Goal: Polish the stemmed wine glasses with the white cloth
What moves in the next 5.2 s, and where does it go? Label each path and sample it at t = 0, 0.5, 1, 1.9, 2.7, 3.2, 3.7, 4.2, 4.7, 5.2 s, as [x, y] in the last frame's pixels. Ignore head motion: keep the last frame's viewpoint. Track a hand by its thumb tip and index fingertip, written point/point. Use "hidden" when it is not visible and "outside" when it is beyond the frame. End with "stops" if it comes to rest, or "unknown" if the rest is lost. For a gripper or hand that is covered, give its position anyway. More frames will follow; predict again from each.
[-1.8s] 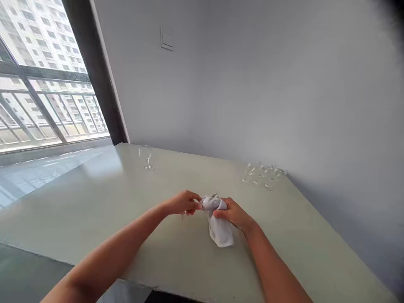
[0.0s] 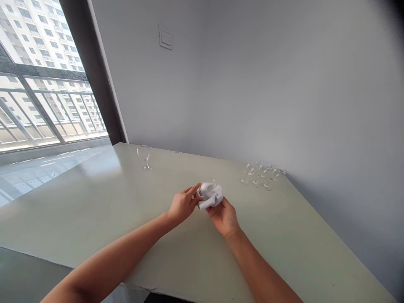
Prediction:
white cloth: [210, 195] [211, 210] [207, 213] [204, 203] [192, 227] [192, 227] [192, 227] [192, 227] [184, 232] [184, 223]
clear stemmed wine glass: [207, 194] [210, 189] [197, 195] [190, 188] [183, 184] [225, 172] [235, 168] stops
left hand: [200, 197]/[202, 185] [207, 215]/[211, 193] [204, 202]/[200, 187] [195, 187]/[196, 190] [191, 188]/[183, 178] [199, 197]/[195, 184] [197, 195]/[197, 189] [189, 189]/[188, 184] [151, 168]/[142, 166] [157, 163]/[153, 162]
right hand: [218, 193]/[213, 193] [208, 200]/[205, 198] [203, 208]/[200, 206] [207, 202]/[204, 200] [202, 204]/[198, 200] [221, 181]/[220, 181] [231, 175]/[231, 178] [231, 179]/[232, 181] [193, 208]/[206, 222] [194, 208]/[192, 211]

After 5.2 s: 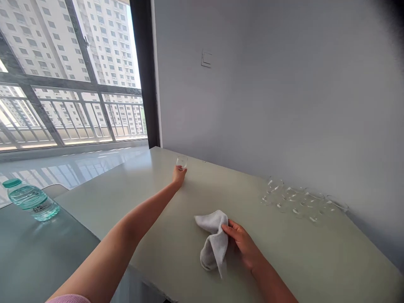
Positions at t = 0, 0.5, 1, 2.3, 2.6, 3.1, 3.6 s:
white cloth: [215, 240] [259, 213] [226, 231] [241, 244] [233, 229] [244, 220] [238, 210]
clear stemmed wine glass: [182, 167] [219, 196] [228, 216] [228, 227] [230, 216] [224, 216] [227, 217]
left hand: [186, 169]/[182, 167] [216, 201]/[215, 195] [220, 214]/[223, 204] [227, 228]/[222, 234] [224, 218]/[225, 209] [218, 217]/[216, 219] [221, 224]/[219, 223]
right hand: [222, 224]/[218, 227] [253, 217]/[252, 221] [226, 229]/[221, 220] [242, 235]/[239, 235] [238, 221]/[232, 216] [251, 218]/[246, 216] [228, 218]/[222, 213]

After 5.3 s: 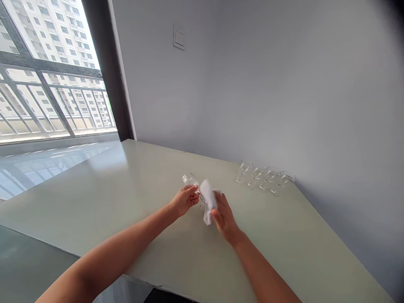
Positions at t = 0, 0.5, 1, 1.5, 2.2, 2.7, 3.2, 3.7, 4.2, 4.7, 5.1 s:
white cloth: [208, 200] [206, 219] [203, 224] [200, 238] [200, 238] [200, 238] [210, 199] [195, 218] [186, 171] [110, 167] [103, 191]
clear stemmed wine glass: [193, 186] [192, 184] [189, 182] [195, 187] [231, 171] stops
left hand: [198, 186]/[197, 188] [200, 187]/[197, 188] [198, 188]/[188, 179] [200, 194]/[196, 184] [200, 200]/[201, 194] [198, 206]/[202, 200] [192, 181]/[200, 178] [203, 237]/[204, 213] [196, 179]/[193, 171] [129, 169]/[122, 165] [119, 200]/[117, 188]
right hand: [213, 206]/[206, 204] [215, 197]/[208, 196] [207, 200]/[197, 208] [200, 196]/[200, 199] [227, 177]/[226, 180] [222, 197]/[223, 207] [217, 227]/[213, 226] [220, 218]/[219, 222] [225, 219]/[225, 224] [223, 223]/[224, 229] [221, 221]/[221, 227]

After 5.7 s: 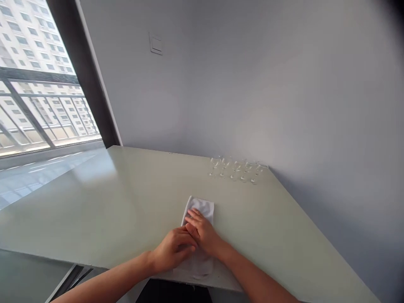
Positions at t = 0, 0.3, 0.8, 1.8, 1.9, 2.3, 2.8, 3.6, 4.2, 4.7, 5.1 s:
white cloth: [199, 230] [211, 214] [285, 220] [199, 218] [199, 218] [199, 215] [199, 215] [200, 225] [198, 216] [200, 222] [200, 223]
clear stemmed wine glass: [224, 167] [224, 167] [224, 167] [224, 167] [224, 167] [224, 167] [224, 167] [183, 168] [154, 169] [129, 165] [127, 166]
clear stemmed wine glass: [213, 166] [213, 166] [213, 166] [214, 166] [214, 166] [160, 161] [133, 159] stops
left hand: [195, 247]/[200, 248] [181, 224]/[183, 229] [178, 219]/[180, 223] [217, 173]/[216, 170] [215, 173]/[215, 170] [164, 164]/[164, 164] [135, 163]/[131, 161] unknown
right hand: [189, 227]/[186, 218] [205, 216]/[207, 199] [271, 211]/[280, 207] [198, 229]/[196, 222] [199, 229]/[196, 222] [198, 227]/[198, 222] [198, 227]/[198, 221] [201, 225]/[197, 220] [198, 226]/[197, 222] [198, 225]/[197, 220] [228, 181]/[232, 177]

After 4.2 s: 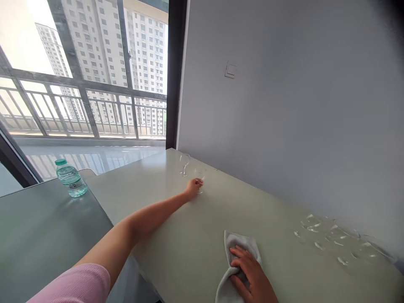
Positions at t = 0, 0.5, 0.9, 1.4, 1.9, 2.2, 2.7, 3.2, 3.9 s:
white cloth: [237, 265] [241, 278] stops
clear stemmed wine glass: [199, 181] [180, 169] stops
clear stemmed wine glass: [307, 226] [307, 226] [310, 228] [285, 214] [197, 197] [170, 177] [170, 174] [168, 174] [166, 175]
clear stemmed wine glass: [330, 237] [330, 237] [330, 237] [330, 237] [330, 237] [330, 237] [337, 240] [316, 233] [189, 204]
left hand: [204, 184]/[204, 183] [185, 173]/[182, 172] [181, 175]/[179, 171] [191, 193]/[192, 188] [203, 200]/[204, 202] [176, 181]/[176, 183] [175, 180]/[173, 180] [165, 187]/[167, 183] [197, 211]/[197, 212]
right hand: [233, 277]/[232, 269] [235, 276]/[233, 268] [291, 236]/[299, 233] [271, 217]/[273, 216] [219, 218]/[220, 205] [273, 253]/[272, 249] [321, 256]/[331, 253] [299, 231]/[304, 233] [221, 231]/[222, 215]

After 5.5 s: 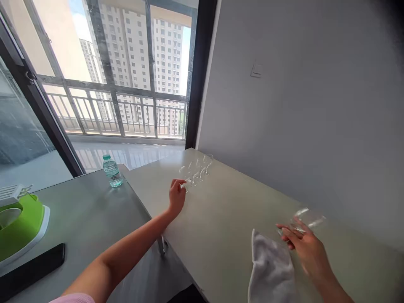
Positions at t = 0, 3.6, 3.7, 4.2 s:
white cloth: [271, 269] [259, 260] [256, 229] [358, 275]
clear stemmed wine glass: [303, 224] [181, 188] stops
right hand: [283, 228]/[289, 218] [243, 251]/[244, 231] [244, 223]/[247, 212] [338, 256]/[347, 253]

